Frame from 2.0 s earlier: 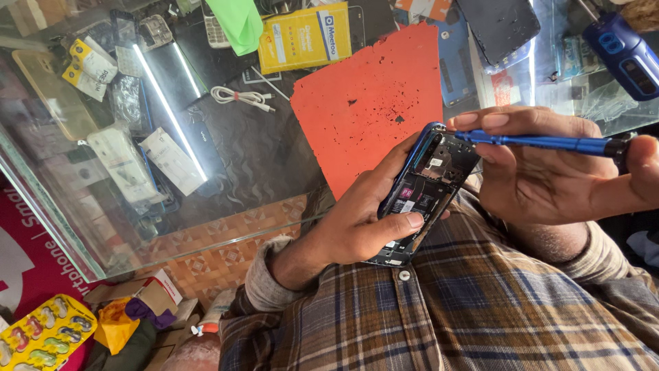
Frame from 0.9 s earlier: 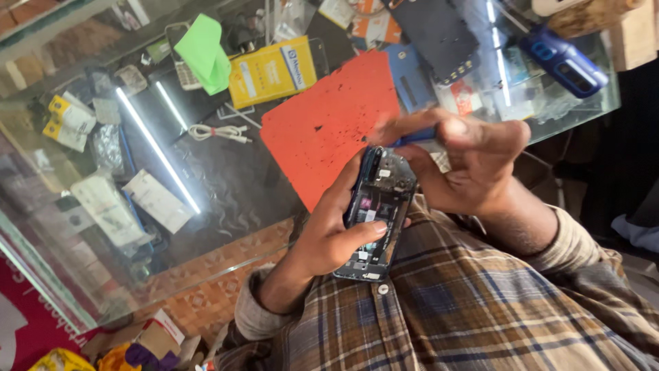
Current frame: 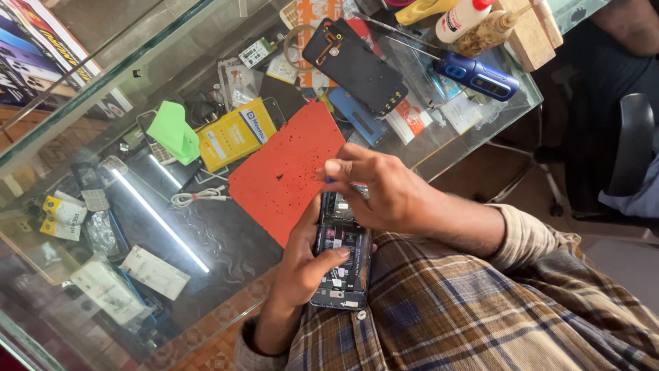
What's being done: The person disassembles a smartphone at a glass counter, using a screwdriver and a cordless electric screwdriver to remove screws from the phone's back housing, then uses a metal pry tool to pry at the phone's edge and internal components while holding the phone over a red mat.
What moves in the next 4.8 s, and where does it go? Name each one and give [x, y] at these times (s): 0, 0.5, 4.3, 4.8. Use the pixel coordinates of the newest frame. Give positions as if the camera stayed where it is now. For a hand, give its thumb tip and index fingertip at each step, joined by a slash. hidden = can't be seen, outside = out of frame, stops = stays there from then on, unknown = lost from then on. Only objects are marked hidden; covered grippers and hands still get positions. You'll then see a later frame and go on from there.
opened blue smartphone: [343, 247] [308, 220] [289, 174] [284, 192]
thin blue screwdriver: [331, 178] [390, 106] [398, 95] [398, 95]
left hand: [341, 250]/[341, 191] [299, 231]/[297, 185] [278, 192]/[264, 177] [255, 195]/[241, 181]
right hand: [331, 189]/[332, 157] [385, 118]/[390, 95] unknown

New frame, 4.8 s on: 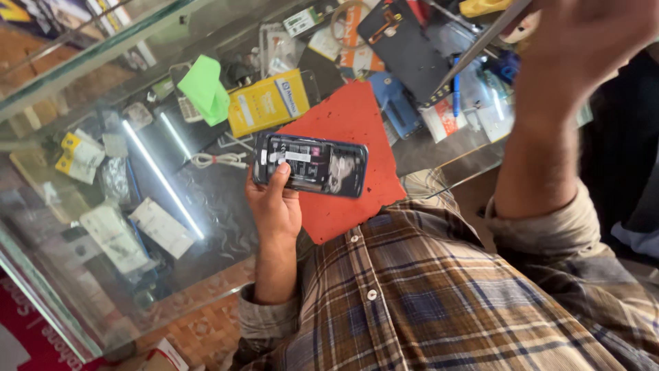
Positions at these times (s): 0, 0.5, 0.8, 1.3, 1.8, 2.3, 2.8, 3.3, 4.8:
opened blue smartphone: [311, 166] [292, 186] [309, 218] [310, 241] [305, 240] [329, 199] [375, 227] [373, 202] [389, 262]
metal tweezers: [484, 43] [390, 101] [450, 134] [487, 249] [481, 255] [474, 159] [466, 164] [451, 130] [468, 219]
left hand: [282, 164]/[270, 147] [291, 182]/[269, 156] [313, 218]/[284, 182] [320, 247]/[283, 206] [317, 249]/[277, 213] [305, 225]/[300, 178] [310, 247]/[386, 198] [361, 201]/[378, 165] [376, 303]/[400, 220]
right hand: outside [379, 101]/[375, 93] [416, 149]/[416, 138] [461, 267]/[456, 244] [450, 265]/[453, 245] [460, 168]/[466, 139] [421, 169]/[437, 143] [422, 138]/[424, 106] [439, 216]/[443, 209]

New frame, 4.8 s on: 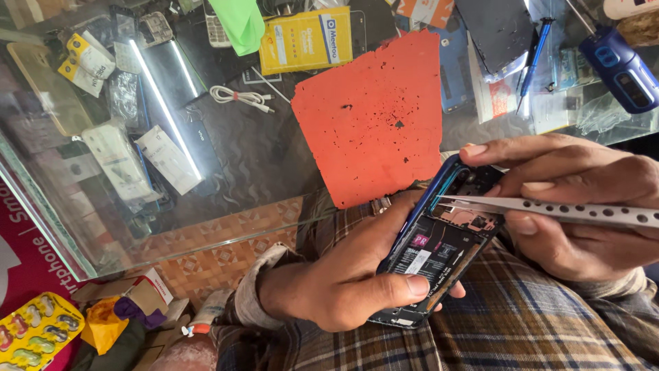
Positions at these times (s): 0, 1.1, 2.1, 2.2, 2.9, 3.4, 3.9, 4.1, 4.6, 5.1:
opened blue smartphone: [438, 242] [441, 245] [459, 273] [459, 275] [459, 275] [465, 272] [464, 277] stops
metal tweezers: [551, 210] [559, 203] [575, 185] [577, 184] [580, 148] [592, 157] [585, 189] [579, 190] [571, 208] [577, 163]
left hand: [420, 284]/[454, 198] [415, 293]/[459, 209] [410, 306]/[469, 248] [412, 310]/[470, 252] [422, 312]/[473, 266] [414, 310]/[474, 266] [423, 314]/[472, 267] [425, 315]/[484, 256] [426, 314]/[468, 276] [426, 320]/[464, 287]
right hand: [513, 201]/[518, 194] [537, 199]/[542, 187] [554, 200]/[544, 175] [547, 197]/[537, 175] [535, 184]/[538, 172] [593, 168]/[590, 148] [572, 202]/[580, 174] [553, 193]/[560, 174] [540, 224]/[540, 194] [534, 193]/[536, 184]

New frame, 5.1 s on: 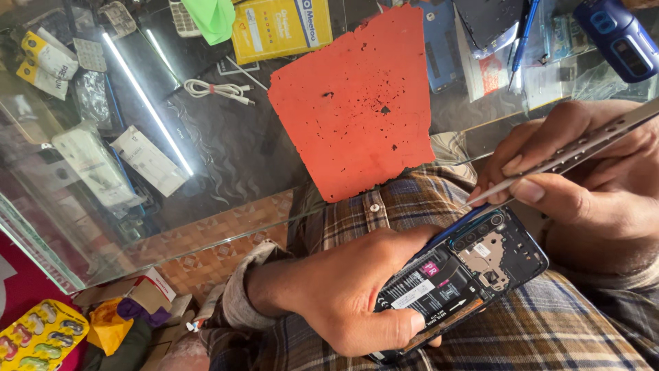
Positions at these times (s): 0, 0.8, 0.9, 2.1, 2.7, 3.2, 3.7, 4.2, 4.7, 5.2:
opened blue smartphone: [453, 280] [456, 271] [411, 216] [350, 88] [362, 88] [364, 83] [368, 82] [368, 95] [358, 90] [344, 86]
metal tweezers: [571, 153] [607, 93] [477, 72] [406, 67] hidden hidden hidden hidden hidden hidden
blue cordless electric screwdriver: [618, 39] [618, 39] [618, 39] [575, 89] [404, 189] [400, 190] [401, 189] [403, 195] stops
left hand: [415, 326]/[455, 287] [407, 314]/[451, 257] [370, 257]/[416, 175] [252, 63]/[364, 21] [337, 117]/[372, 22] [369, 97]/[384, 20] [376, 99]/[392, 29] [395, 114]/[395, 39] [391, 101]/[390, 39] [388, 95]/[381, 37]
right hand: [526, 183]/[528, 174] [512, 89]/[522, 77] [457, 81]/[456, 55] [532, 99]/[578, 61] [401, 192]/[418, 125] [398, 190]/[416, 126] [395, 191]/[418, 126] [397, 194]/[416, 130] [400, 196]/[413, 133] [400, 197]/[410, 134]

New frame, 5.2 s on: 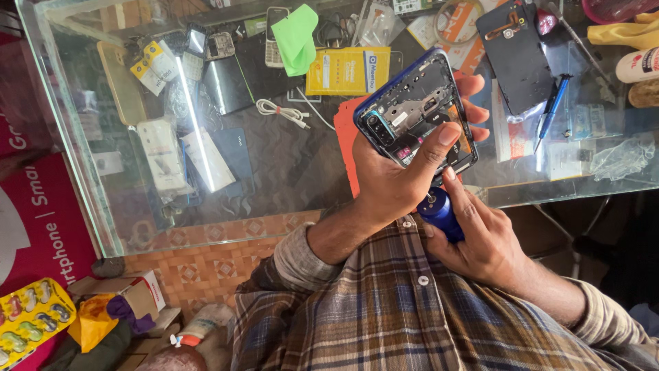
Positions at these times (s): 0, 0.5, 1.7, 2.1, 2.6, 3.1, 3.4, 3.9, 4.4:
opened blue smartphone: [418, 118] [416, 116] [432, 126] [411, 118] [403, 116] [403, 121] [409, 125] [414, 128] [417, 130]
left hand: [453, 129]/[452, 90] [451, 127]/[451, 88] [467, 139]/[461, 97] [298, 151]/[422, 74] [298, 141]/[417, 80] [312, 137]/[425, 97] [319, 142]/[430, 99] [330, 145]/[433, 101] [346, 144]/[437, 102]

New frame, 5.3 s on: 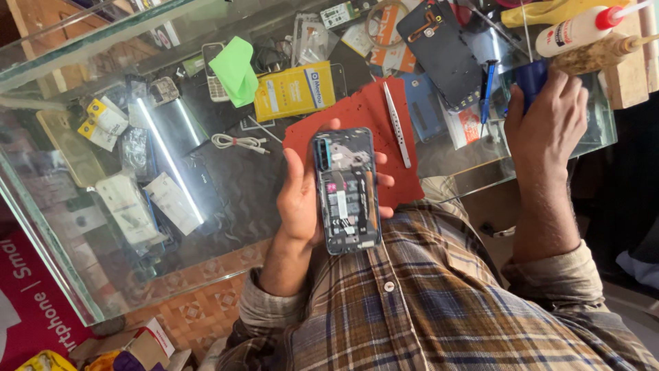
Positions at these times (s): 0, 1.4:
opened blue smartphone: [347, 191] [396, 258]
metal tweezers: [396, 124] [536, 95]
left hand: [282, 151]/[340, 121] [392, 290]/[429, 190]
right hand: [517, 98]/[551, 74] [569, 106]/[546, 101]

